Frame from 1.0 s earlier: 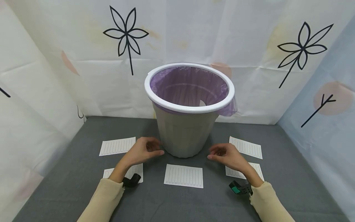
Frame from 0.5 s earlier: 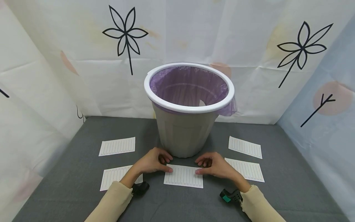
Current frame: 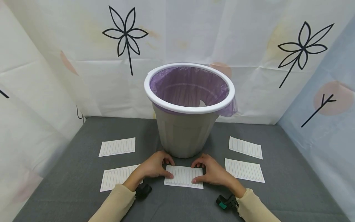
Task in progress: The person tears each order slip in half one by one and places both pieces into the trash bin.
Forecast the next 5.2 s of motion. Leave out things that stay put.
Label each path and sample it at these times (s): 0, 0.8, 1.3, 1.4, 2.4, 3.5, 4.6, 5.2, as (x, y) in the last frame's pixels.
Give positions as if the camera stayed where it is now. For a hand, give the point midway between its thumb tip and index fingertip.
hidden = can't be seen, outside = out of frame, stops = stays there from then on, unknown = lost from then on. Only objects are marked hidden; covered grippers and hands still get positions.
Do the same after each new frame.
white lined order slip: (184, 176) (184, 177) (185, 171) (184, 171) (186, 176) (181, 171) (161, 156) (132, 116)
torn half of lined order slip: hidden hidden hidden hidden hidden hidden (209, 155) (249, 110)
left hand: (172, 174) (174, 173) (181, 164) (181, 163) (186, 168) (182, 163) (165, 144) (137, 96)
right hand: (191, 177) (191, 173) (191, 166) (191, 165) (186, 168) (189, 165) (211, 145) (256, 94)

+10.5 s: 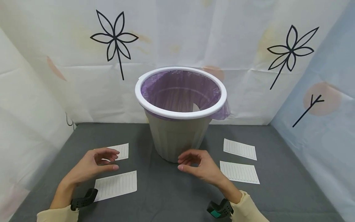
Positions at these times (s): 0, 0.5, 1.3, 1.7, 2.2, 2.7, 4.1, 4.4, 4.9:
white lined order slip: (115, 186) (115, 186) (114, 186) (114, 184) (115, 183) (127, 172) (180, 157) stops
left hand: (116, 162) (107, 173) (104, 183) (104, 183) (109, 178) (123, 166) (178, 150) (180, 151) (182, 152)
right hand: (178, 164) (139, 176) (120, 180) (121, 181) (127, 176) (139, 166) (192, 151) (190, 151) (184, 153)

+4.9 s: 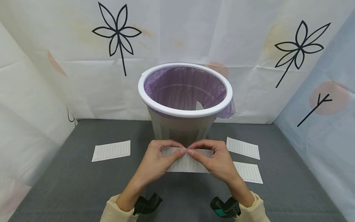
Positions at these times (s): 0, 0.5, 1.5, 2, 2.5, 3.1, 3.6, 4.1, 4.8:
white lined order slip: (187, 160) (187, 161) (187, 164) (185, 164) (185, 161) (183, 161) (181, 161) (179, 158) (171, 153)
left hand: (185, 152) (186, 152) (185, 153) (183, 152) (183, 150) (182, 149) (180, 147) (177, 145) (173, 142)

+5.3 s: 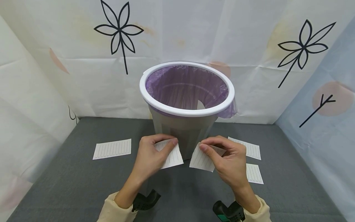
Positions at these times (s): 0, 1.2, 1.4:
white lined order slip: (171, 154) (142, 104) (145, 74)
torn half of lined order slip: (204, 158) (236, 111) (240, 84)
left hand: (176, 143) (150, 81) (151, 48)
right hand: (201, 147) (237, 91) (241, 59)

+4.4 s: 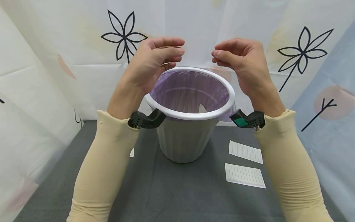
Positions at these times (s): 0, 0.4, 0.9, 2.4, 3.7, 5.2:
white lined order slip: (245, 175) (245, 175) (245, 175) (245, 175) (243, 175) (220, 172)
left hand: (183, 47) (172, 73) (173, 110) (213, 163) (232, 167) (214, 165)
right hand: (214, 50) (228, 71) (235, 107) (246, 153) (245, 173) (226, 166)

